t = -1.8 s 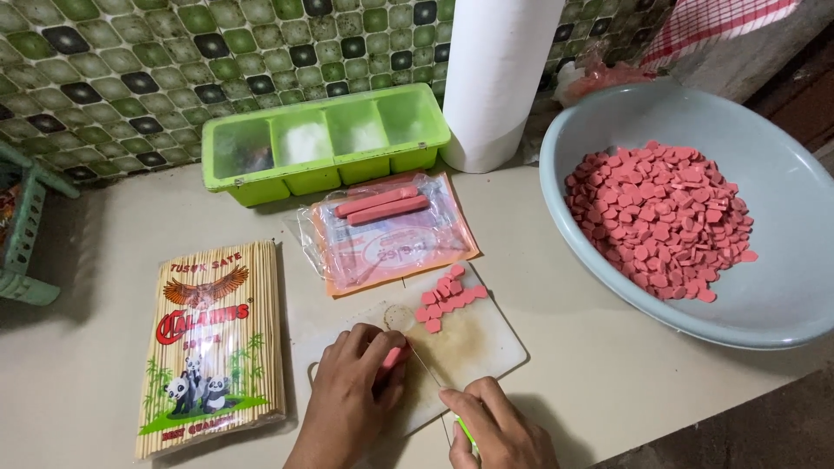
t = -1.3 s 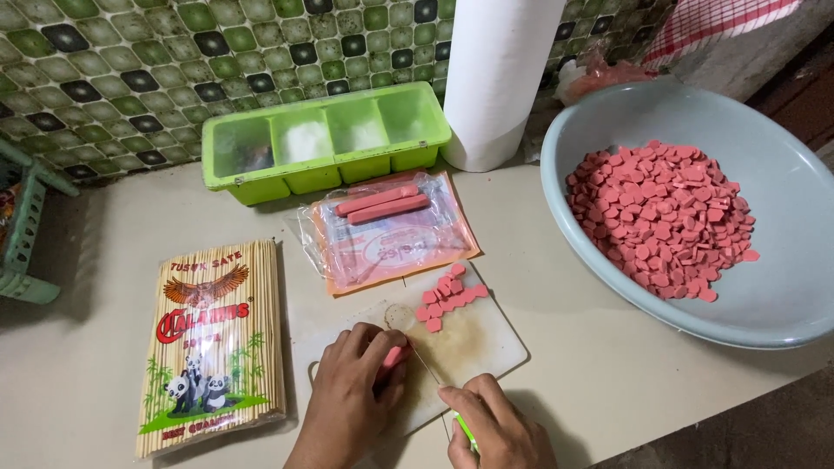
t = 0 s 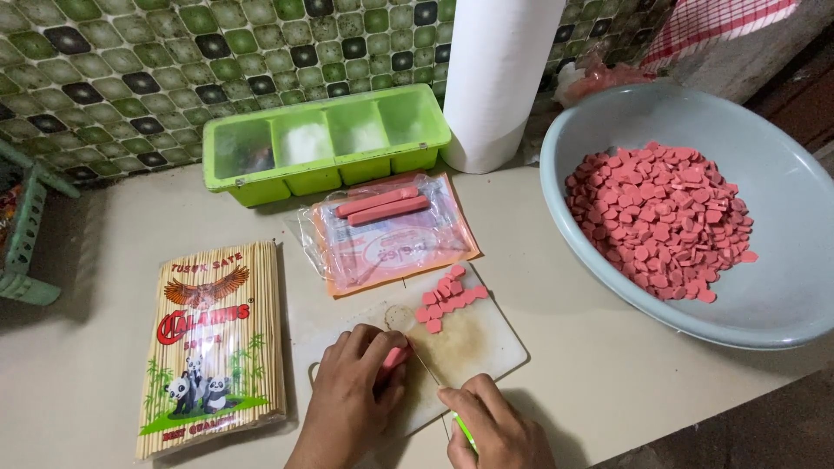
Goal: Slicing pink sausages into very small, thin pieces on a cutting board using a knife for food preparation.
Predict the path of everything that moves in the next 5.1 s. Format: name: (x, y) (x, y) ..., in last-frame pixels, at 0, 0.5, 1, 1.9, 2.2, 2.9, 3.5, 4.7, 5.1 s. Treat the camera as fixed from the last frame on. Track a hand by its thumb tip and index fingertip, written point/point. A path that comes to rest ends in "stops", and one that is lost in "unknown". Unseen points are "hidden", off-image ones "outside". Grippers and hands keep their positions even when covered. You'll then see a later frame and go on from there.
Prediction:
green-handled knife: (443, 391) (442, 385) (449, 380) (459, 381) (463, 374) (470, 369) (443, 388) stops
right hand: (473, 431)/(445, 395) (468, 427)/(444, 389) (471, 417)/(450, 384) (488, 411)/(463, 385) (490, 401)/(465, 375) (491, 399)/(473, 366) (472, 423)/(446, 389) stops

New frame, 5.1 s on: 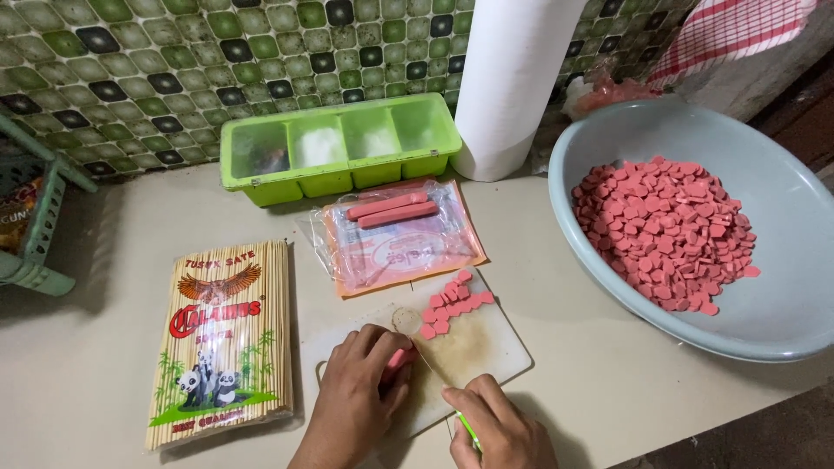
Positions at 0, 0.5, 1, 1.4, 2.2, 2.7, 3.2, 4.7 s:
left hand: (403, 375)/(407, 353) (403, 374)/(410, 349) (403, 379)/(418, 340) (404, 374)/(405, 347) (403, 378)/(406, 355) (403, 376)/(406, 355) (403, 379)/(407, 354) (402, 375)/(387, 359)
right hand: (472, 430)/(448, 395) (470, 418)/(452, 388) (474, 421)/(451, 387) (484, 416)/(463, 384) (479, 431)/(453, 395) stops

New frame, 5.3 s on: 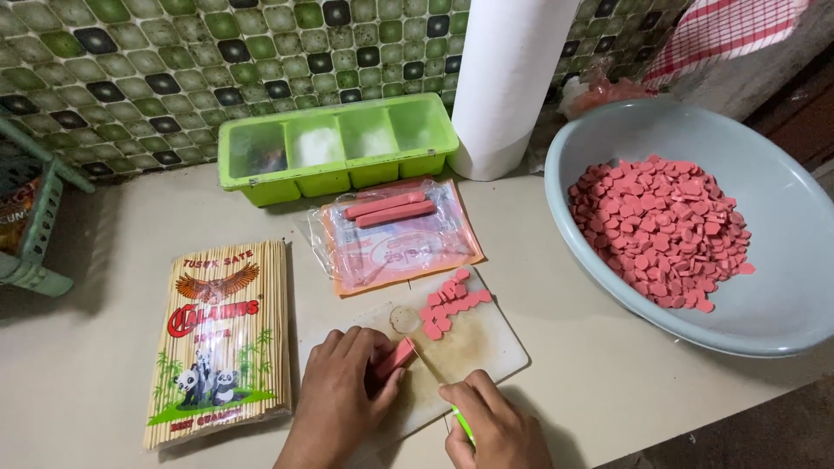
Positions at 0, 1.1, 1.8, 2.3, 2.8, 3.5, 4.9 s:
green-handled knife: (442, 386) (449, 376) (469, 394) (526, 332) (498, 362) (449, 394) (464, 352)
left hand: (400, 373)/(385, 357) (400, 374)/(393, 352) (397, 378)/(400, 351) (399, 378)/(404, 344) (404, 383)/(417, 339) (397, 382)/(395, 353) (398, 377)/(397, 341)
right hand: (470, 424)/(445, 393) (469, 410)/(451, 381) (501, 432)/(471, 397) (539, 364)/(527, 331) (514, 394)/(498, 362) (478, 428)/(451, 397) (481, 383)/(464, 352)

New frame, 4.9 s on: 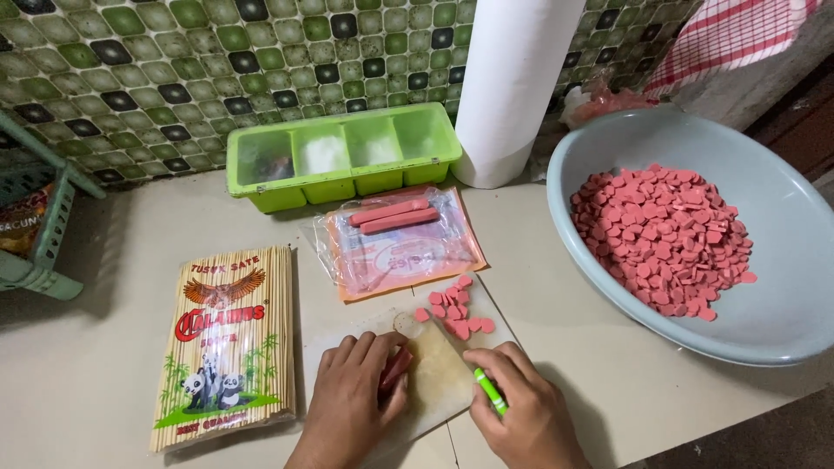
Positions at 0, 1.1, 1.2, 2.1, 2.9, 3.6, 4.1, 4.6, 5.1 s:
green-handled knife: (468, 358) (465, 361) (466, 361) (465, 381) (449, 393) stops
left hand: (402, 382)/(402, 347) (408, 377)/(408, 353) (418, 370)/(415, 361) (415, 370)/(414, 349) (410, 367)/(413, 347) (408, 366)/(413, 347) (410, 365)/(413, 349) (402, 373)/(394, 359) (402, 371)/(391, 361)
right hand: (484, 390)/(468, 359) (478, 391)/(469, 362) (478, 390)/(469, 363) (487, 413)/(463, 385) (471, 429)/(452, 401) (474, 432)/(451, 402) (471, 438)/(448, 406) (471, 441)/(447, 403) (470, 445)/(446, 404)

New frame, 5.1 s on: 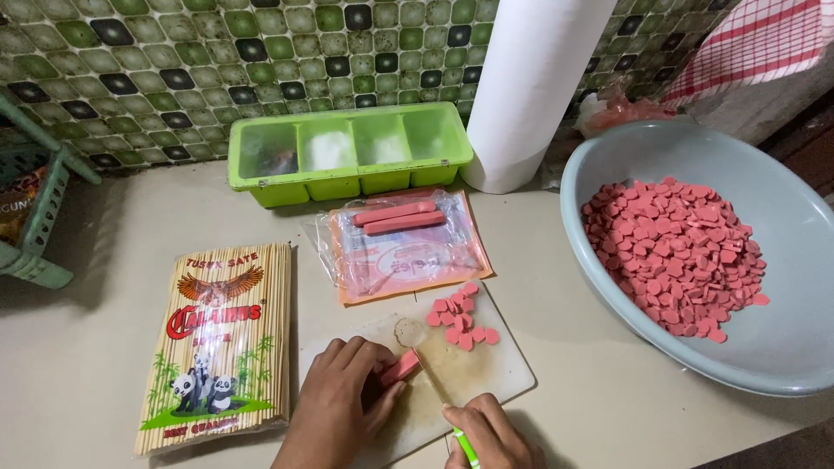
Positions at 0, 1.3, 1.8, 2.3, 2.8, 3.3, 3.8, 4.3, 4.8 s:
green-handled knife: (446, 404) (461, 394) (455, 398) (448, 407) (446, 407) (444, 406) stops
left hand: (402, 382)/(390, 370) (395, 397)/(403, 354) (397, 394)/(410, 363) stops
right hand: (469, 463)/(446, 419) (486, 436)/(463, 400) (481, 446)/(455, 404) (470, 459)/(449, 416) (476, 456)/(450, 416) (475, 458)/(447, 416) (473, 458)/(447, 416) (461, 456)/(442, 417) (453, 444)/(439, 419)

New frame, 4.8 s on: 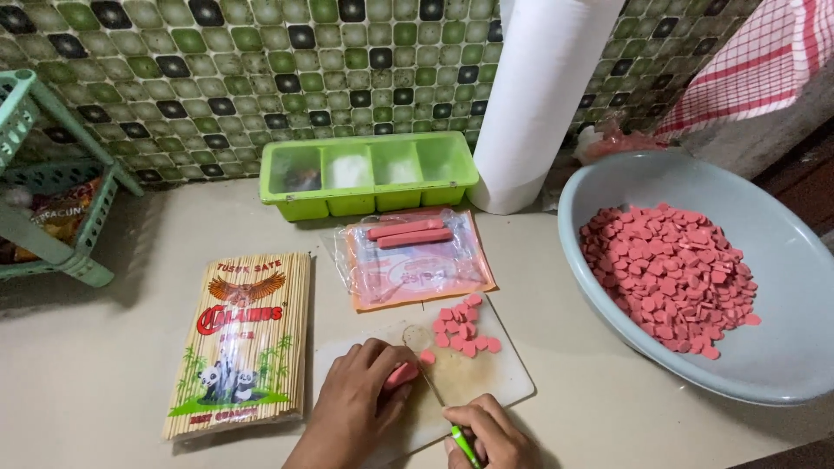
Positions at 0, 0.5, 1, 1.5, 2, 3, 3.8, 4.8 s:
green-handled knife: (443, 408) (451, 416) (454, 417) (480, 387) (454, 402) (443, 404) (443, 403) (450, 398)
left hand: (405, 391)/(413, 368) (412, 381)/(421, 360) (411, 377)/(419, 358) (410, 379)/(408, 362) (410, 372)/(409, 363) (406, 374)/(409, 358) (411, 371)/(412, 354) (405, 377)/(416, 352)
right hand: (456, 444)/(443, 419) (466, 452)/(458, 417) (466, 454)/(459, 429) (499, 420)/(482, 389) (468, 443)/(452, 405) (458, 457)/(441, 410) (470, 454)/(444, 411) (476, 435)/(451, 400)

